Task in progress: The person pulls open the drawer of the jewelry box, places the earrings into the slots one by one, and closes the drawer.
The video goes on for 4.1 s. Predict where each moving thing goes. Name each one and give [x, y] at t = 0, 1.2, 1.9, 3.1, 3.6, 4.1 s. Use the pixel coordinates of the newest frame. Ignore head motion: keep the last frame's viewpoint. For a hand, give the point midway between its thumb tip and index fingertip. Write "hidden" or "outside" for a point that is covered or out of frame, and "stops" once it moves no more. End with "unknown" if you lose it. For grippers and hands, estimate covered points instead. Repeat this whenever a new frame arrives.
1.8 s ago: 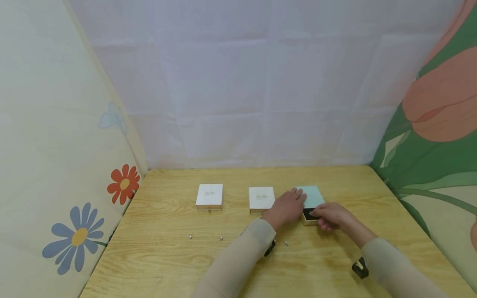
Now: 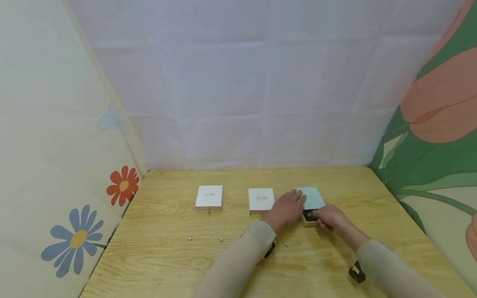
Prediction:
right hand: [318, 220] [320, 223] [319, 220] [327, 226] [326, 232] [323, 231]

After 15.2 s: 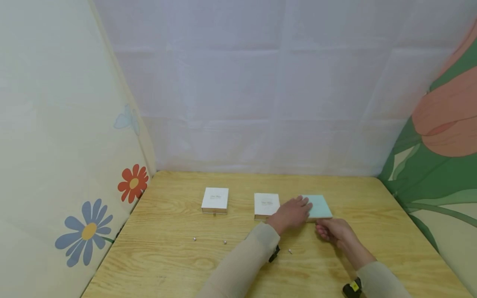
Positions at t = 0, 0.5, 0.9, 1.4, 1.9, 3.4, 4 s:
left hand: [316, 211] [316, 212] [316, 210] [313, 209] [307, 207] [280, 201] [276, 202]
right hand: [322, 225] [321, 225] [321, 225] [322, 225] [321, 227] [300, 226] [291, 225]

